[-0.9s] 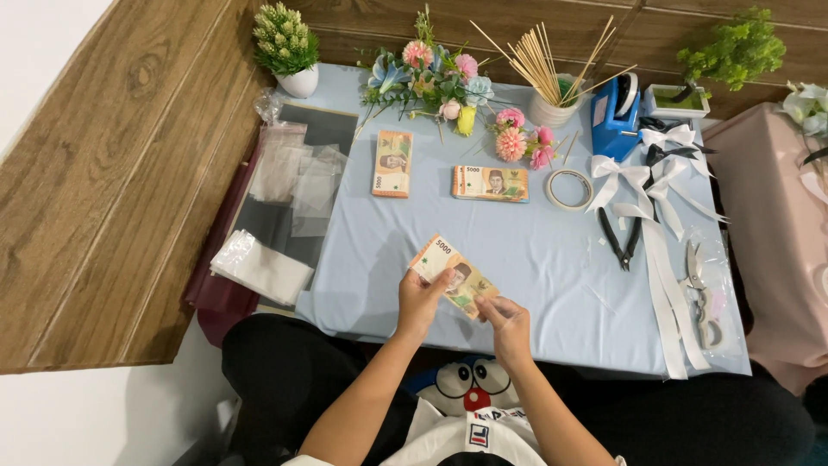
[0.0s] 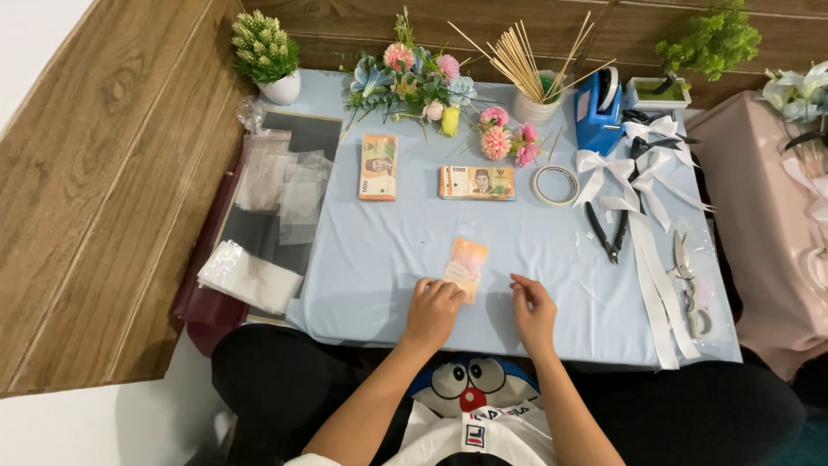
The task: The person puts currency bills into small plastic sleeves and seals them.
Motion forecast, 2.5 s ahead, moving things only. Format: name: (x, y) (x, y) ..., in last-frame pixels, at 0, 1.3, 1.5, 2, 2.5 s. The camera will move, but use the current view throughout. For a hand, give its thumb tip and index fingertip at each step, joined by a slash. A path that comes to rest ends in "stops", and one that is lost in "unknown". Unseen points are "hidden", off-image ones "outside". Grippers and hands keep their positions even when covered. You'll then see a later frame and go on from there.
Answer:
left hand: (460, 297)/(462, 294) (480, 358)/(461, 296) (480, 353)/(461, 296) (477, 341)/(461, 299) (461, 312)/(446, 302)
right hand: (519, 289)/(512, 277) (462, 255)/(451, 241) (463, 253)/(452, 239) (464, 290)/(449, 282) (472, 270)/(466, 257)

